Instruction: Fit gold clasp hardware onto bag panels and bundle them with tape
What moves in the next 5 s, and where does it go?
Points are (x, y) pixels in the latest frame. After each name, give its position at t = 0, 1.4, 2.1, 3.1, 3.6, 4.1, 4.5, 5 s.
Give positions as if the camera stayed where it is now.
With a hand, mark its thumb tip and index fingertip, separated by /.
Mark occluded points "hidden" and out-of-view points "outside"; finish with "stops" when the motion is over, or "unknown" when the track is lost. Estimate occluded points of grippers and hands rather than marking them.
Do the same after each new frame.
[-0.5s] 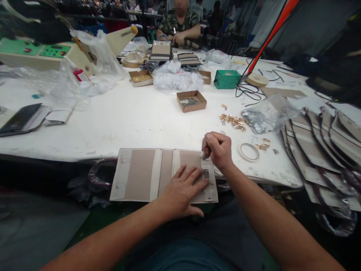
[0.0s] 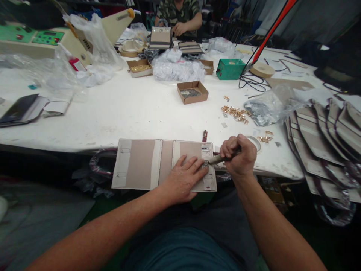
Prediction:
beige bag panel with handles: (165, 165) (163, 164) (163, 166) (290, 239) (233, 178) (238, 177) (239, 179) (233, 179)
grey metal hand tool: (217, 159) (198, 160) (213, 215) hidden hidden (199, 157) (196, 157) (204, 156)
left hand: (199, 191)/(208, 169) (196, 193)/(205, 171) (196, 193)/(206, 174) (239, 222)/(233, 205) (197, 170)/(196, 174) stops
right hand: (238, 136)/(236, 151) (193, 143)/(199, 160) (212, 184)/(208, 183) (268, 129)/(296, 143) (192, 141)/(198, 143) (220, 134)/(222, 154) (212, 139)/(213, 158) (220, 140)/(222, 160)

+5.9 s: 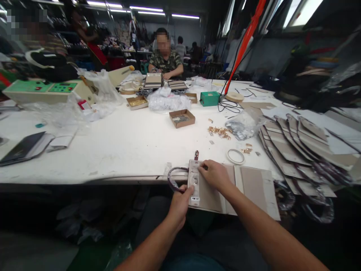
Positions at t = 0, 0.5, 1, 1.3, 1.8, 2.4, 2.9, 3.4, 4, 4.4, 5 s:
beige bag panel with handles: (234, 188) (235, 188) (234, 186) (232, 186) (226, 182) (224, 187) (223, 189) (222, 189) (227, 191) stops
grey metal hand tool: hidden hidden (222, 186) (223, 183) (224, 178) (226, 171) (221, 181) (220, 183) (221, 185) (227, 181) (226, 183)
small metal backing plate: hidden hidden hidden hidden (237, 140) (200, 158) (195, 163) (193, 163) (195, 163) stops
left hand: (194, 186)/(193, 190) (193, 175)/(195, 163) (192, 172)/(193, 162) (191, 173)/(193, 162) (189, 173)/(192, 161) (193, 175)/(192, 162) (193, 176)/(192, 163) (193, 177)/(192, 163) (192, 166)/(192, 163) (193, 167)/(194, 165) (193, 166)/(194, 165)
right hand: (200, 168)/(201, 169) (199, 164)/(200, 166) (198, 165)/(196, 168) (202, 161)/(201, 163) (239, 141)/(238, 142) (206, 157)/(205, 159) (198, 165)/(196, 167) (197, 166)/(195, 167) (198, 166)/(197, 167) (200, 170)/(198, 169) (201, 167)/(199, 168)

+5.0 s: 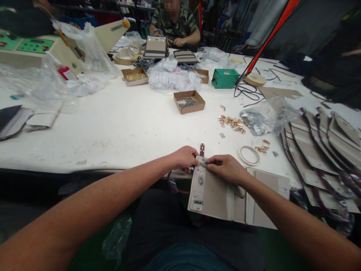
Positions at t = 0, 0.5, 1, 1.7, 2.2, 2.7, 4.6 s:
beige bag panel with handles: (238, 197) (239, 195) (242, 197) (246, 198) (245, 202) (222, 188) (360, 123)
grey metal hand tool: (239, 190) (228, 169) (206, 156) (199, 154) (195, 152) hidden (279, 121)
left hand: (199, 165)/(201, 163) (200, 163)/(201, 163) (200, 162)/(200, 162) (201, 160)/(197, 161) (199, 160)/(198, 162) (208, 163)/(200, 164) outside
right hand: (209, 167)/(206, 166) (224, 151)/(223, 148) (230, 136)/(230, 154) (191, 140)/(199, 156) (213, 137)/(216, 154) (203, 146)/(208, 136) outside

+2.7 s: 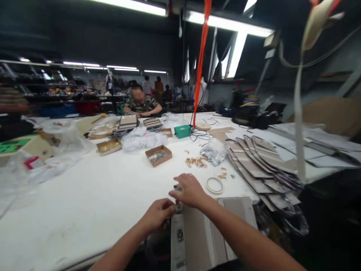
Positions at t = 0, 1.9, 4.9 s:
beige bag panel with handles: (214, 235) (262, 144) (262, 144)
long beige tape strip: (299, 120) (290, 105) (315, 97)
left hand: (180, 207)/(175, 212) (304, 203)/(302, 213) outside/(339, 149)
right hand: (173, 193)/(176, 183) (315, 158)/(310, 162) unknown

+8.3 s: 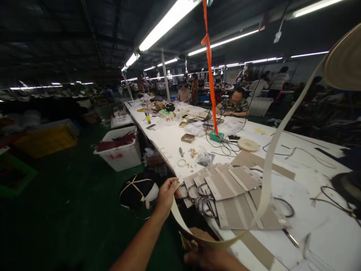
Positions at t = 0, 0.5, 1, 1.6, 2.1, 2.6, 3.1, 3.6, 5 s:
long beige tape strip: (267, 177) (240, 172) (268, 157) (259, 142) (306, 138) (274, 135) (282, 144) (277, 143) (278, 143)
left hand: (179, 181)/(179, 181) (213, 202)/(215, 200) (200, 176)/(194, 170) (235, 215)/(240, 218) (272, 219)/(274, 208) (282, 215)/(287, 218) (274, 207)/(282, 206) (266, 196)/(268, 195) (267, 195)/(264, 199)
right hand: (188, 247)/(184, 232) (215, 205)/(211, 202) (241, 263)/(237, 260) (238, 215)/(237, 211) (279, 216)/(270, 209) (290, 215)/(288, 217) (280, 207)/(276, 208) (273, 195)/(270, 194) (277, 202)/(275, 197)

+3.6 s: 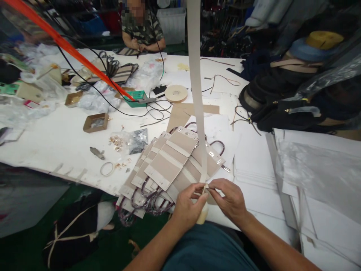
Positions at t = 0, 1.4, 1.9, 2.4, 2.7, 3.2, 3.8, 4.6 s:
long beige tape strip: (197, 102) (198, 106) (197, 106) (206, 101) (214, 100) (215, 100) (199, 105) (197, 111)
left hand: (206, 194)/(207, 186) (206, 199)/(205, 202) (201, 192)/(200, 197) (215, 199)/(214, 182) (222, 198)/(223, 194) (220, 195)/(221, 199) (199, 202)/(202, 202) (197, 204)/(197, 193)
right hand: (211, 188)/(208, 189) (217, 203)/(215, 206) (222, 210)/(221, 213) (226, 198)/(226, 199) (230, 194)/(230, 194) (228, 194)/(227, 196) (227, 161)/(224, 163) (222, 156)/(223, 160)

